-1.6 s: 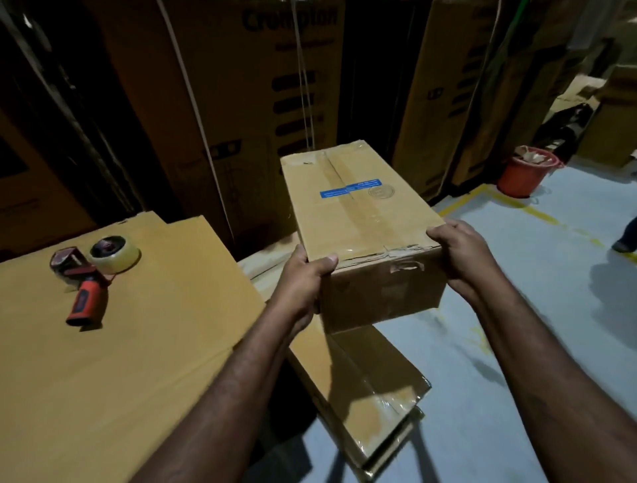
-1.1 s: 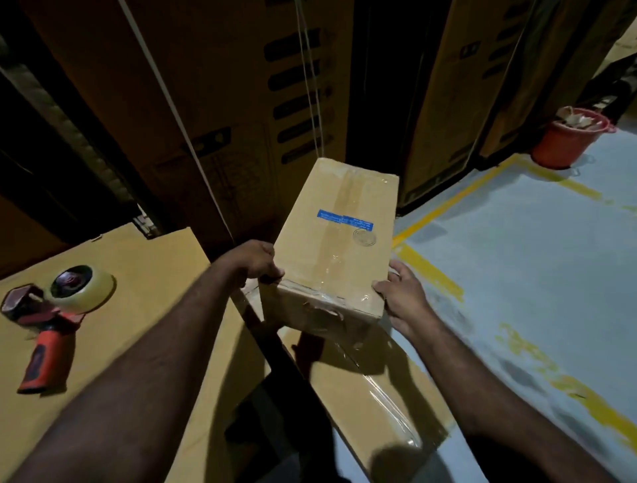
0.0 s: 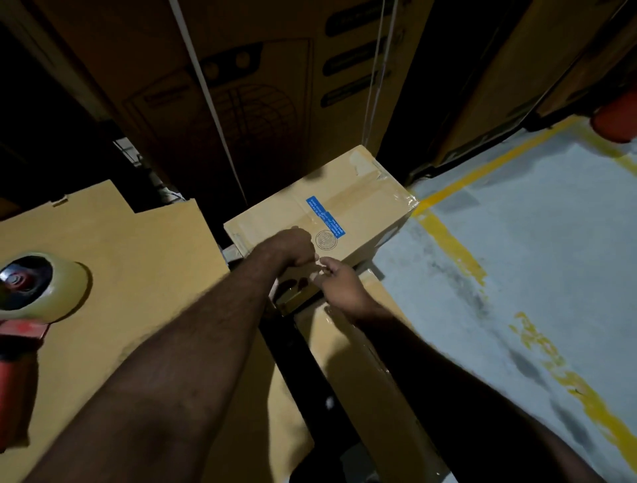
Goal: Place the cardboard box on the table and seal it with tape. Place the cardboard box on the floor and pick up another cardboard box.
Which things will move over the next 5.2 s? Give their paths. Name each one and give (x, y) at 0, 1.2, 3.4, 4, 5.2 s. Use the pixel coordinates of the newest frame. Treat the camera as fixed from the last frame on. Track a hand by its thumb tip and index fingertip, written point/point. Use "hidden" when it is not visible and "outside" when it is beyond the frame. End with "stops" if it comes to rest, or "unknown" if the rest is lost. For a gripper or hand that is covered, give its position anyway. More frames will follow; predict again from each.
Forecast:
cardboard box with blue label: (320, 221) hidden hidden hidden (317, 245)

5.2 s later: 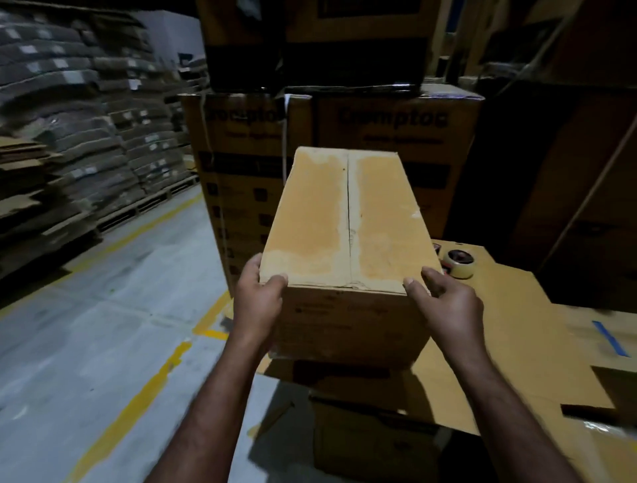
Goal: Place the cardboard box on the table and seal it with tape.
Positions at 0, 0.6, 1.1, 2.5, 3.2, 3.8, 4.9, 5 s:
cardboard box with worn orange-brown top: (348, 254) (371, 265) (367, 260) (373, 248) stops
red and black tape dispenser with tape roll: (450, 263) (450, 263) (450, 263) (481, 219) (446, 166) (436, 162) (430, 160) (431, 159)
left hand: (282, 276)/(275, 255) (324, 252)/(308, 258) (343, 231)/(326, 227) (429, 202)/(428, 209) (408, 165)/(412, 166) (405, 171)/(407, 175) (396, 171)/(399, 172) (393, 170)/(399, 173)
right hand: (407, 279)/(425, 267) (418, 267)/(444, 249) (420, 244)/(432, 232) (470, 216)/(469, 224) (420, 184)/(439, 171) (412, 184)/(430, 172) (404, 184)/(431, 166) (404, 184)/(432, 166)

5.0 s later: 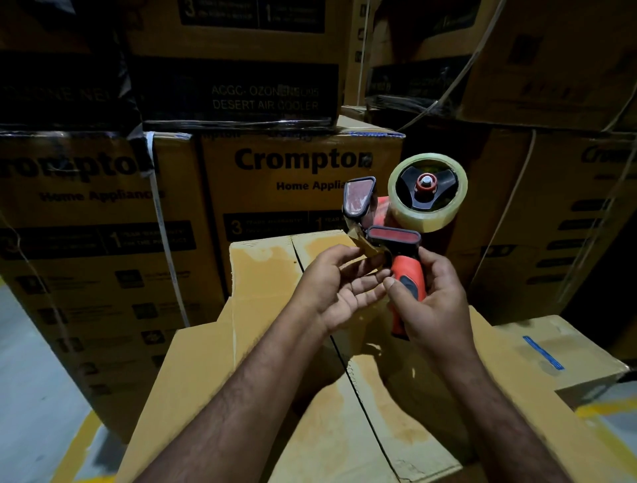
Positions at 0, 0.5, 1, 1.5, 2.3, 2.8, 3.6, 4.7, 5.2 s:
red and black tape dispenser with tape roll: (401, 228) (402, 232) (401, 234) (406, 235) (365, 252) (339, 251) (307, 230) (301, 234) (314, 261)
left hand: (361, 253)/(371, 258) (369, 252)/(375, 255) (372, 264)/(373, 258) (342, 276)/(349, 265) (310, 284)/(318, 284) (295, 266)/(305, 263) (285, 231)/(285, 224) (290, 239)/(284, 246) (295, 234)/(292, 242)
right hand: (389, 280)/(417, 245) (388, 285)/(417, 249) (387, 291)/(416, 252) (396, 294)/(427, 252) (382, 322)/(397, 268) (357, 318)/(366, 269) (310, 268)/(320, 242) (302, 269)/(313, 246) (320, 301)/(326, 270)

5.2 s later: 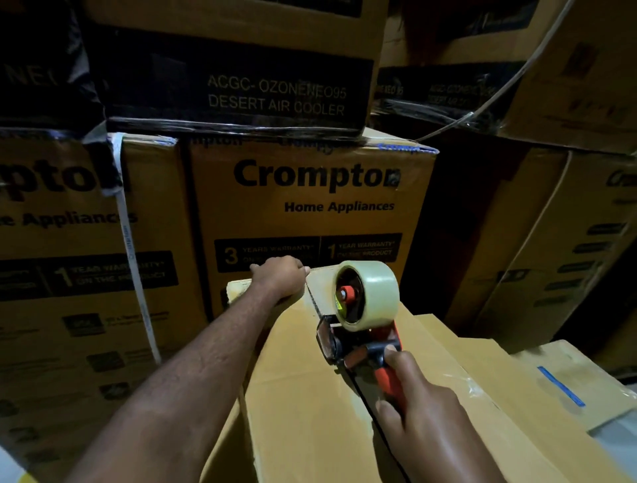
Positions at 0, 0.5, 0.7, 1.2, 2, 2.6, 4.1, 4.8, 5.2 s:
red and black tape dispenser with tape roll: (362, 329) (370, 350) (383, 364) (396, 380) (403, 388) (408, 402) outside outside outside
left hand: (307, 266)/(301, 275) (323, 286)/(319, 264) (326, 295)/(318, 270) (328, 377)/(309, 345) (315, 395)/(315, 411) outside outside outside outside
right hand: (376, 391)/(379, 343) (394, 415)/(395, 359) (404, 444)/(408, 380) (413, 462)/(426, 399) (433, 470)/(443, 406) outside/(429, 421) outside outside unknown

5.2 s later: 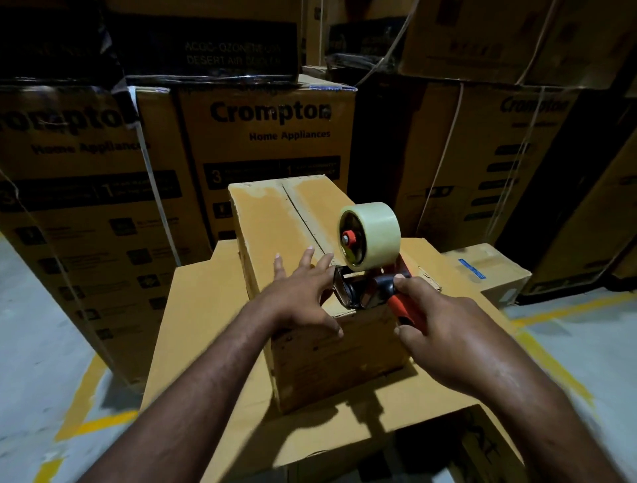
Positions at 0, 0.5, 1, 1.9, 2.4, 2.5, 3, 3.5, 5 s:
red and black tape dispenser with tape roll: (369, 269) (369, 272) (379, 290) (397, 327) (415, 365) (407, 360) (391, 343) (394, 352) (371, 196)
left hand: (345, 327)/(337, 258) (336, 325)/(347, 273) (334, 323)/(357, 296) (363, 291)/(370, 300) (346, 321)/(356, 294) (351, 317)/(363, 302) (343, 315)/(349, 313) (354, 317)/(359, 297) (311, 230)/(306, 215)
right hand: (392, 317)/(393, 265) (386, 326)/(391, 272) (390, 355)/(402, 295) (403, 392)/(420, 350) (421, 437)/(435, 376) (414, 435)/(432, 374) (396, 413)/(409, 354) (394, 419)/(405, 363) (373, 222)/(383, 200)

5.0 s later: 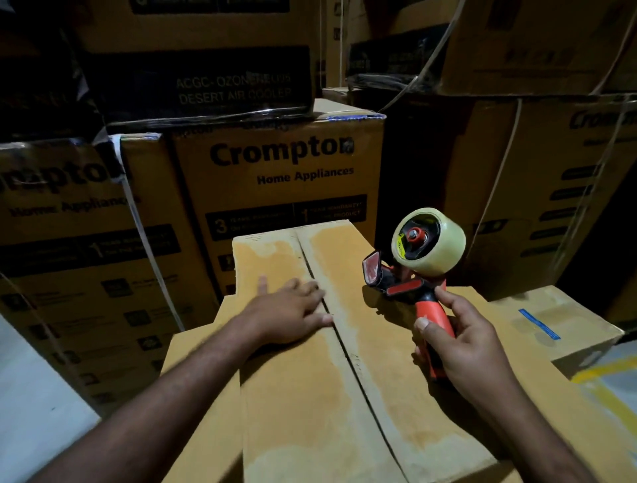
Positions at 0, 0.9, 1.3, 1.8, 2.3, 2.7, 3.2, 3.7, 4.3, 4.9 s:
cardboard box with worn orange-brown top: (348, 359) (348, 359) (348, 359) (348, 359) (320, 369) (306, 372) (344, 358) (348, 374) stops
red and black tape dispenser with tape roll: (415, 276) (376, 259) (371, 261) (382, 260) (352, 276) (354, 286) (357, 302) (280, 306) (243, 327) (221, 345)
left hand: (331, 314)/(324, 285) (327, 310)/(304, 275) (315, 284)/(288, 261) (286, 256)/(266, 248) (273, 311)/(258, 279) (264, 324)/(236, 309) (268, 282)/(266, 267) (223, 274)/(272, 311) (209, 338)/(214, 338) (169, 309)/(168, 315)
right hand: (421, 318)/(433, 281) (384, 290)/(392, 258) (380, 297)/(388, 262) (389, 296)/(399, 263) (361, 312)/(370, 274) (353, 327)/(365, 285) (350, 353)/(370, 305) (305, 416)/(309, 319) (282, 427)/(282, 339) (252, 428)/(251, 352)

